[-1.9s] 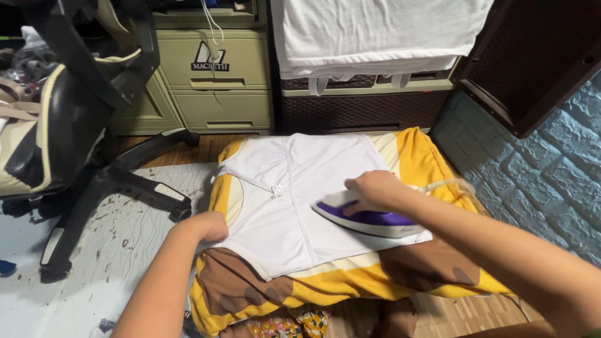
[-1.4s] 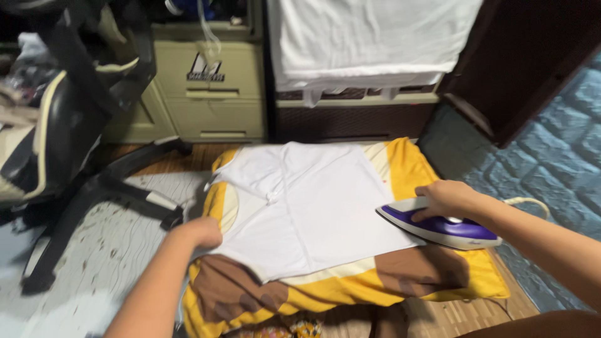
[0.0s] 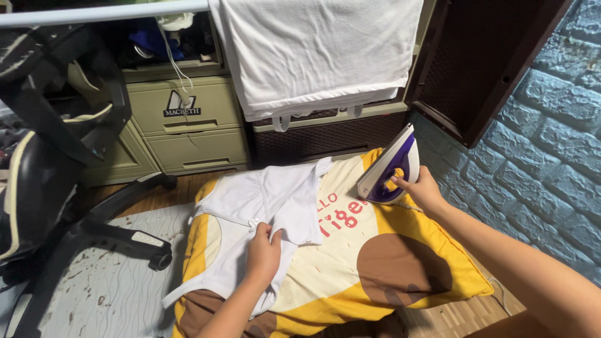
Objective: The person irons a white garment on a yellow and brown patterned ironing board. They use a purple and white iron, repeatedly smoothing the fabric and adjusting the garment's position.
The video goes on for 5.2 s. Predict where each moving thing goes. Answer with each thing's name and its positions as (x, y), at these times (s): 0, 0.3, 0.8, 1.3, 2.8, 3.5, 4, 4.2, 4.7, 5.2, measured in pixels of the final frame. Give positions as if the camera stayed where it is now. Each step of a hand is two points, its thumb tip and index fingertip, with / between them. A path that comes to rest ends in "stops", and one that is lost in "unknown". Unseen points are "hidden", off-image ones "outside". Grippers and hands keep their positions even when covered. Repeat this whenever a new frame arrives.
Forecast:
white tank top: (261, 221) (259, 220) (272, 224) (285, 247) (283, 249) (292, 234) (303, 210) (315, 237) (299, 257) (293, 250)
left hand: (279, 230)/(272, 232) (282, 229)/(275, 232) (325, 254)/(315, 252) (268, 295)/(245, 332) (271, 164)/(272, 167) (240, 165)/(228, 148) (206, 187)/(220, 158) (189, 201)/(199, 172) (218, 240)/(216, 229) (203, 221)/(208, 202)
right hand: (394, 178)/(408, 172) (399, 196)/(410, 213) (319, 220)/(319, 212) (327, 290)/(322, 285) (314, 240)/(332, 224) (334, 256)/(316, 248) (382, 170)/(352, 134) (376, 148)/(359, 109) (343, 213)/(336, 188) (328, 173)/(320, 165)

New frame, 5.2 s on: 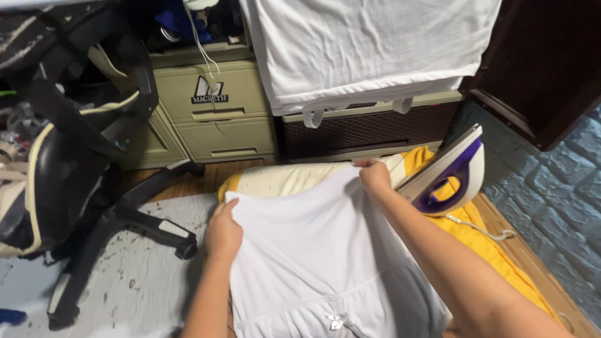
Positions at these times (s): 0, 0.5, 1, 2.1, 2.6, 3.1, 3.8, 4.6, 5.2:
purple and white iron: (447, 177) (447, 177) (447, 177) (372, 231) (355, 232) (381, 216) (399, 231) (313, 231) (289, 245)
left hand: (229, 222)/(235, 202) (247, 221)/(236, 205) (248, 295)/(230, 279) (308, 262)/(304, 243) (313, 271)/(285, 234) (316, 277)/(288, 237) (313, 276)/(285, 233) (239, 244)/(228, 231) (233, 220)/(230, 210)
right hand: (364, 175)/(356, 166) (343, 190)/(337, 183) (406, 252)/(404, 226) (365, 217)/(358, 195) (340, 217)/(341, 201) (366, 194)/(374, 184) (381, 207)/(392, 195) (298, 225)/(294, 205) (282, 243)/(280, 223)

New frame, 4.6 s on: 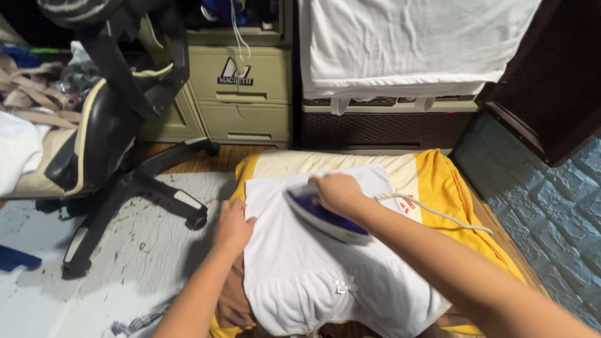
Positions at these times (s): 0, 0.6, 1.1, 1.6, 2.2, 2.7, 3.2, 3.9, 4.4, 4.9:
purple and white iron: (329, 212) (305, 223) (321, 211) (296, 198) (288, 196) (301, 216) (301, 239) (382, 228) (293, 258) (387, 197)
left hand: (254, 218)/(244, 205) (244, 198)/(242, 189) (248, 189)/(249, 180) (237, 168)/(250, 180) (240, 223)/(242, 213) (242, 244)/(236, 225) (246, 227)/(238, 230) (239, 225)/(230, 231) (234, 233)/(228, 238) (295, 257)/(266, 219)
right hand: (315, 205)/(312, 186) (298, 219)/(297, 202) (313, 209)/(308, 188) (285, 196)/(283, 176) (275, 188)/(280, 175) (289, 220)/(287, 197) (295, 245)/(284, 223) (373, 233)/(365, 207) (290, 269)/(289, 241) (372, 182)/(384, 161)

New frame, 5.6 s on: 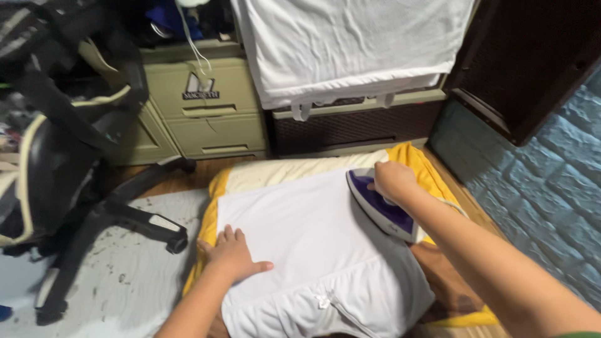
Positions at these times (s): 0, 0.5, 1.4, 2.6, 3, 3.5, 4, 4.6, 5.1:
purple and white iron: (383, 204) (380, 200) (363, 197) (262, 216) (252, 211) (256, 241) (260, 275) (299, 238) (362, 195)
left hand: (271, 268)/(234, 228) (272, 270)/(235, 229) (269, 273)/(233, 233) (220, 232)/(202, 214) (207, 238)/(204, 218) (220, 214)/(224, 205) (220, 210)/(216, 200) (240, 224)/(209, 208) (243, 236)/(209, 205)
right hand: (368, 188)/(383, 174) (367, 183)/(383, 173) (352, 182)/(367, 169) (256, 214)/(254, 193) (244, 213)/(247, 191) (262, 244)/(249, 222) (271, 278)/(255, 253) (294, 239)/(294, 217) (350, 182)/(362, 164)

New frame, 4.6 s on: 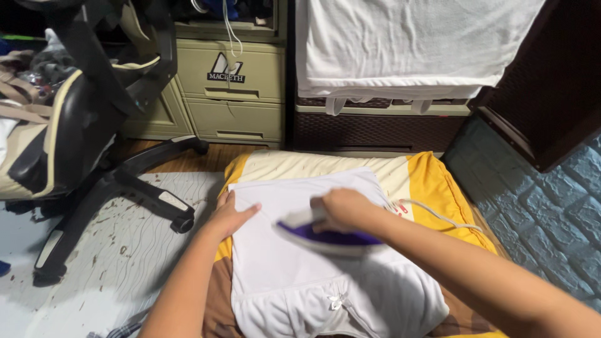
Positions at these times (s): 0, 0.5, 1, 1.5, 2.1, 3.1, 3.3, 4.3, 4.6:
purple and white iron: (331, 230) (390, 198) (463, 165) (459, 188) stops
white tank top: (327, 255) (327, 255) (327, 255) (335, 247) (343, 252) (326, 94) (345, 147) (338, 251) (328, 253)
left hand: (258, 210)/(228, 190) (261, 222)/(231, 187) (266, 223)/(252, 193) (268, 219)/(257, 197) (296, 186)/(300, 183) (244, 118)/(242, 96) (263, 190)/(272, 170) (278, 185)/(279, 167) (280, 188)/(269, 174)
right hand: (316, 232)/(318, 210) (374, 184)/(388, 168) (470, 161)/(480, 156) (461, 193)/(469, 188) (378, 189)/(386, 171) (428, 58)/(422, 45) (434, 117)/(427, 107) (372, 165)/(371, 163) (381, 167)/(391, 158)

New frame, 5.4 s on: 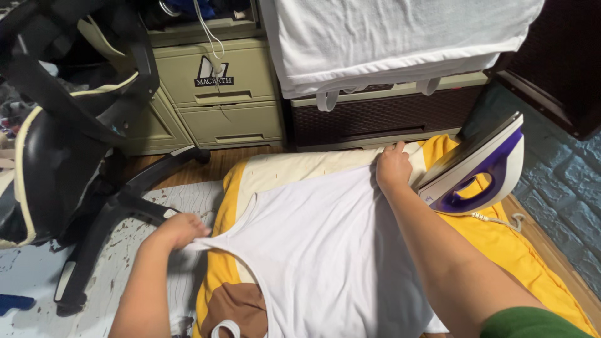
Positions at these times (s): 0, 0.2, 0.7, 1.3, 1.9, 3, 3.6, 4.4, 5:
purple and white iron: (476, 172) (476, 172) (476, 172) (476, 172) (476, 172) (411, 200) (401, 196) (325, 219) (302, 213)
white tank top: (333, 252) (333, 252) (344, 249) (349, 254) (339, 251) stops
left hand: (208, 233)/(202, 233) (214, 213)/(205, 217) (259, 193)/(249, 193) (271, 194)/(272, 187) (408, 223)/(404, 204) (306, 215)/(291, 193) (325, 237)/(314, 209) (265, 272)/(243, 234) (257, 236)/(244, 218)
right hand: (386, 158)/(389, 155) (368, 154)/(368, 148) (315, 196)/(309, 188) (422, 243)/(414, 228) (444, 263)/(459, 252) (402, 170)/(399, 164) (388, 169)/(398, 167) (306, 215)/(315, 193) (290, 214)/(295, 190)

